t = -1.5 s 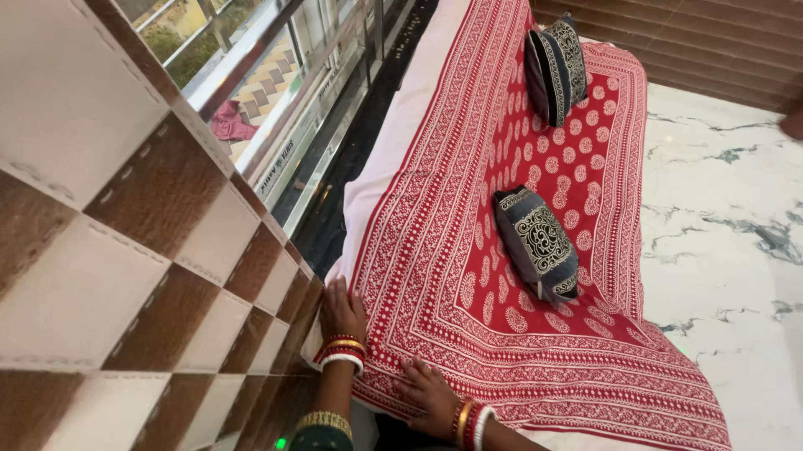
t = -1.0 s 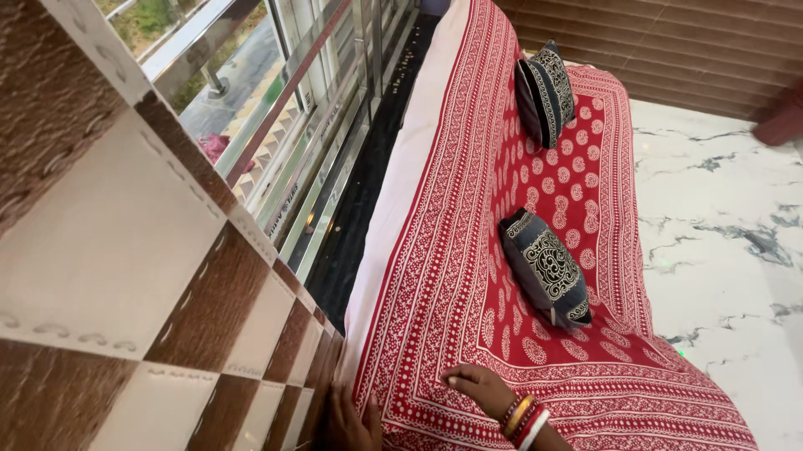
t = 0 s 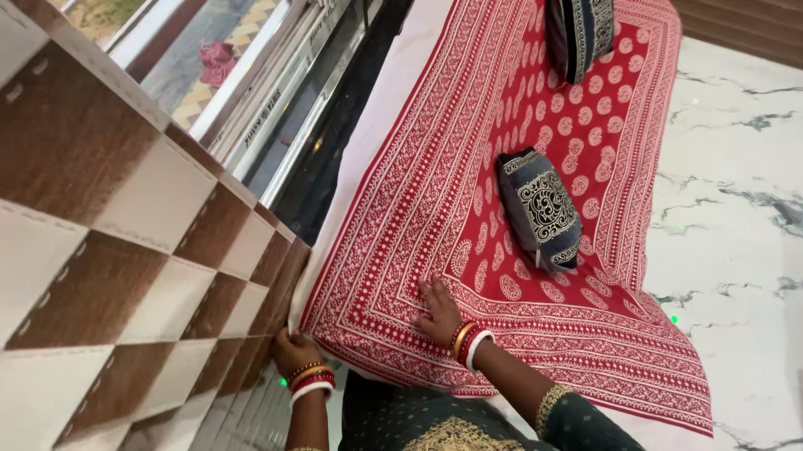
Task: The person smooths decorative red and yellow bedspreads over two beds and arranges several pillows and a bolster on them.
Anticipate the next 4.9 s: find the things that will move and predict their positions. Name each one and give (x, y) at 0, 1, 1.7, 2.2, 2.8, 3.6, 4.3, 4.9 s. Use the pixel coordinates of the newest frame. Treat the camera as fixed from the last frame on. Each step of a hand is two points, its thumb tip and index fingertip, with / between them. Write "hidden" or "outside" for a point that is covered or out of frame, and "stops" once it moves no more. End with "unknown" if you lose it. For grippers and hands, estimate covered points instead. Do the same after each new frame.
red and white paisley bedspread: (527, 132) (512, 146) (488, 107) (493, 104) (511, 107) (530, 130) (546, 148) (549, 153)
left hand: (294, 329)/(288, 329) (375, 257)/(342, 239) (374, 268)/(342, 247) (376, 269)/(344, 247) (373, 264)/(349, 247) (369, 268)/(348, 243) (393, 378)/(394, 380) (455, 378)/(445, 377)
right hand: (409, 317)/(421, 274) (422, 293)/(433, 258) (385, 121)/(408, 99) (333, 198)/(341, 171) (378, 223)/(382, 190) (375, 341)/(365, 310) (520, 438)/(495, 414) outside/(556, 426)

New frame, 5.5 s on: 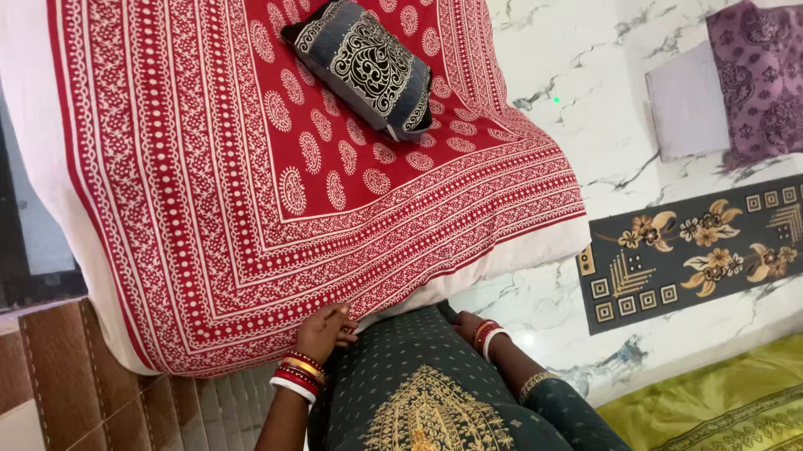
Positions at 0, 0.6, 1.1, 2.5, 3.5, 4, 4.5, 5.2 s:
red and white paisley bedspread: (314, 113) (350, 118) (366, 132) (303, 27) (235, 57) (233, 47) (230, 35) (265, 20)
left hand: (343, 309)/(350, 307) (322, 291)/(340, 310) (327, 286)/(344, 308) (327, 288)/(344, 306) (231, 371)/(230, 372) (214, 361)/(225, 359) (216, 365)/(200, 362) (271, 310)/(226, 297)
right hand: (448, 324)/(451, 324) (551, 243)/(546, 252) (562, 254)/(565, 260) (500, 304)/(483, 297) (290, 358)/(243, 338) (292, 354)/(246, 332) (284, 359)/(242, 335) (293, 350)/(265, 329)

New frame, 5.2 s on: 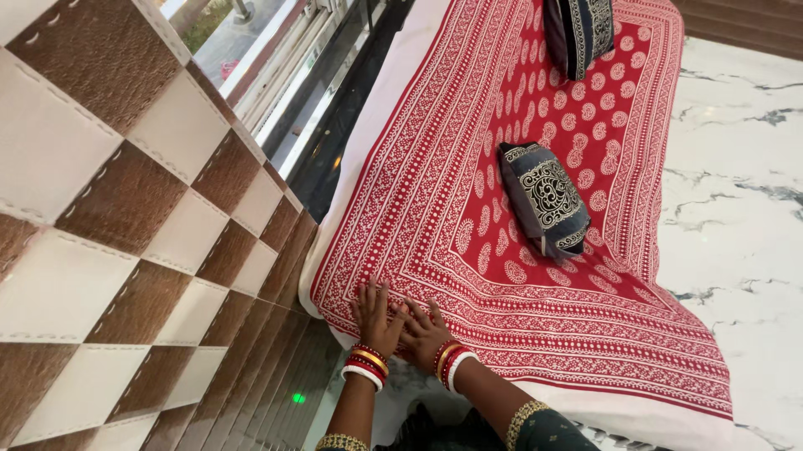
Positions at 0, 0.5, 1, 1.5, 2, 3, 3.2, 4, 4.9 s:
red and white paisley bedspread: (524, 125) (561, 128) (598, 138) (615, 149) (636, 134) (616, 122) (625, 112) (506, 106) (506, 106)
left hand: (404, 308)/(384, 278) (423, 330)/(383, 285) outside/(598, 430) outside/(673, 436) (714, 427)/(705, 419) (706, 398)/(659, 382) (725, 399)/(690, 396) (742, 270)/(721, 269) outside
right hand: (396, 354)/(389, 322) (566, 435)/(547, 401) outside outside outside outside outside outside outside

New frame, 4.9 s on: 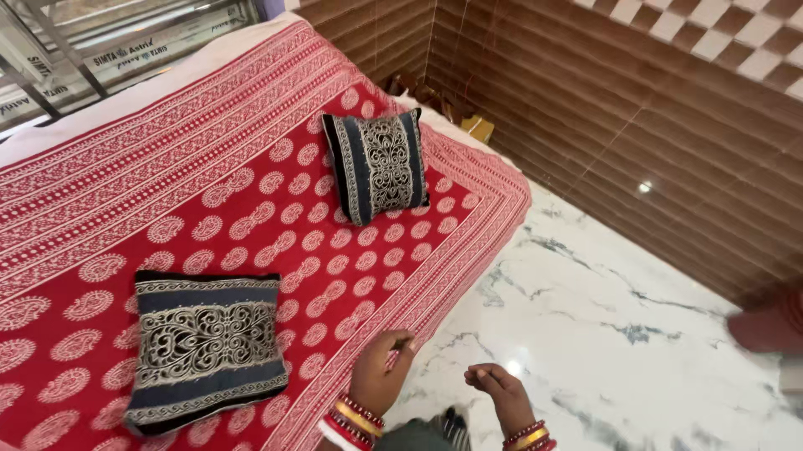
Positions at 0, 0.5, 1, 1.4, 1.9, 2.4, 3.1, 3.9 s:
red and white paisley bedspread: (257, 225) (257, 225) (257, 225) (257, 225) (257, 225) (257, 225) (322, 185) (352, 163)
left hand: (411, 347)/(409, 337) (503, 298)/(502, 292) (504, 243)/(500, 242) (480, 180)/(471, 180) (472, 175)/(460, 180) (514, 144)/(497, 150) (487, 175)/(477, 183) (442, 162)/(424, 167)
right hand: (481, 372)/(472, 371) (545, 298)/(533, 299) (556, 257)/(547, 262) (520, 175)/(510, 179) (509, 169)/(501, 175) (536, 134)/(531, 140) (482, 149)/(480, 147) (480, 152)/(484, 152)

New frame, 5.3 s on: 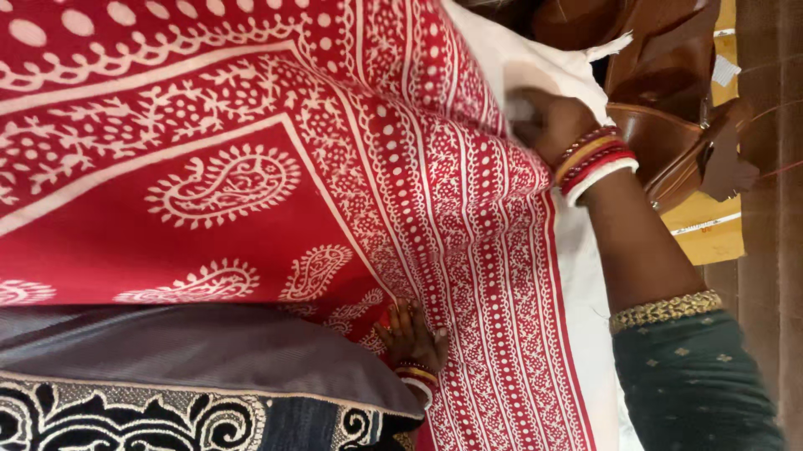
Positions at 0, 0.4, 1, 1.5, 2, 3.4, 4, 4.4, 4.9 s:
red and white paisley bedspread: (289, 213) (280, 220) (318, 244) (386, 357) outside (180, 425) (195, 438) (187, 400) (102, 414)
left hand: (443, 330)/(411, 302) (446, 331)/(416, 304) (442, 330)/(412, 301) (446, 334)/(409, 300) outside outside outside outside outside
right hand: (529, 123)/(528, 81) (550, 47)/(553, 50) (521, 265)/(546, 229) (543, 424)/(580, 399) outside outside outside outside outside

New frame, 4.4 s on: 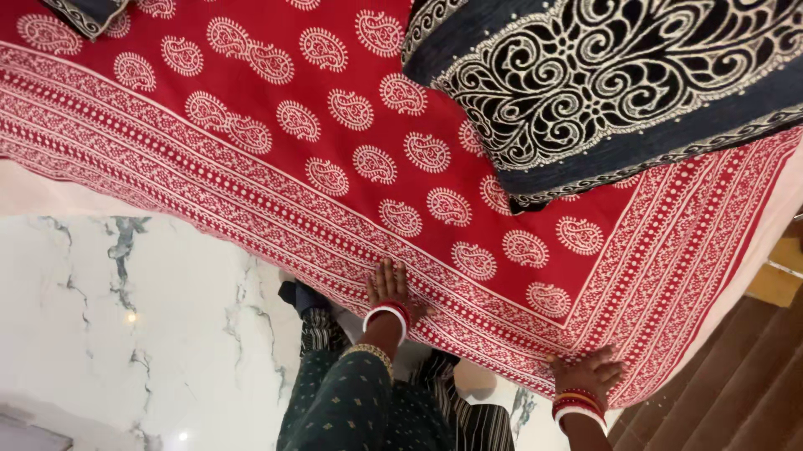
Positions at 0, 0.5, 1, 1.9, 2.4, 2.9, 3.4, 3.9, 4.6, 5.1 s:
red and white paisley bedspread: (351, 125) (327, 81) (287, 54) (303, 64) (326, 71) (318, 51) (316, 44) (276, 18) outside outside
left hand: (436, 309)/(398, 262) (256, 205)/(242, 168) (212, 181)/(168, 144) (225, 190)/(178, 149) (230, 190)/(181, 149) (226, 188)/(178, 147) (203, 200)/(180, 158) (117, 112)/(108, 85) (93, 276)/(85, 278) unknown
right hand: (544, 353)/(616, 348) (457, 237)/(484, 219) (210, 226)/(227, 185) (248, 200)/(252, 168) (333, 75)/(347, 37) (268, 190)/(278, 155) (211, 43)/(234, 20) (129, 180)/(152, 154) (164, 226)/(155, 194) (103, 238)/(139, 219)

